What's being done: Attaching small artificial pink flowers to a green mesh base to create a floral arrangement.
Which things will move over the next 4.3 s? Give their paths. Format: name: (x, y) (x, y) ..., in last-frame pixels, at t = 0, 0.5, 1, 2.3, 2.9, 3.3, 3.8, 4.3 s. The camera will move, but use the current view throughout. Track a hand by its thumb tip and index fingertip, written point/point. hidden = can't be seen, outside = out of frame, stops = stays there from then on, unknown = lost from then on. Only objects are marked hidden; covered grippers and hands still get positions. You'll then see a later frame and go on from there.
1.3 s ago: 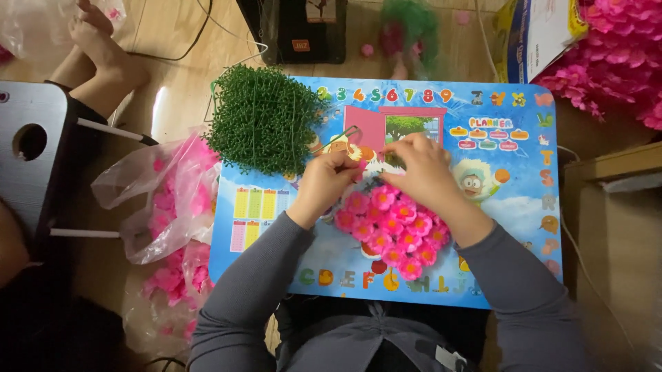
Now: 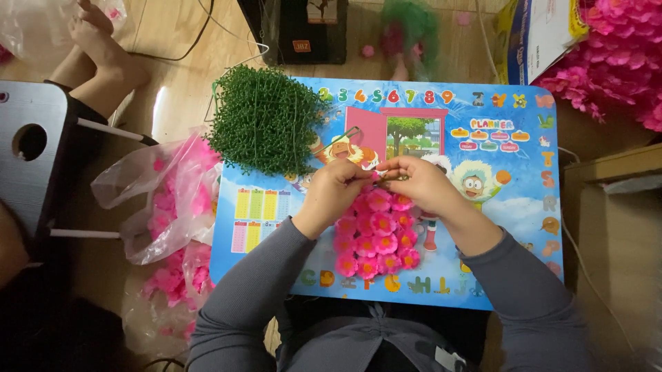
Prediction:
mesh panel covered with pink flowers: (376, 229) (373, 227) (365, 219) (362, 218) (361, 218) (372, 220) (389, 226) (389, 226)
small pink artificial flower: hidden hidden hidden hidden hidden (188, 227) (372, 182) (384, 186)
left hand: (365, 185)/(367, 179) (370, 181)/(368, 184) (377, 181)/(372, 185) (175, 284)/(163, 284) (166, 292)/(157, 299) (210, 230)/(179, 217) (376, 200)/(375, 166) (385, 199)/(386, 185)
right hand: (389, 187)/(380, 168) (380, 186)/(374, 172) (383, 186)/(374, 170) (377, 179)/(375, 168) (374, 183)/(373, 168) (366, 185)/(370, 154) (384, 192)/(380, 177) (381, 182)/(375, 183)

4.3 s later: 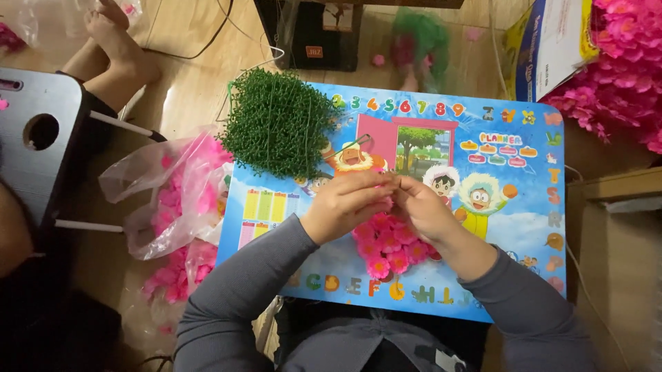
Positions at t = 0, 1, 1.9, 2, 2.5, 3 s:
small pink artificial flower: (391, 190) (387, 188) (381, 179) (380, 184) (385, 186) hidden
left hand: (392, 203)/(394, 189) (391, 225)/(393, 173) (376, 189)/(373, 184) (375, 189)/(373, 184) (374, 192)/(375, 187) (377, 189)/(381, 187)
right hand: (388, 187)/(382, 187) (387, 199)/(394, 200) (398, 182)/(404, 170) (393, 186)/(397, 174) (390, 194)/(389, 183) (387, 199)/(385, 183)

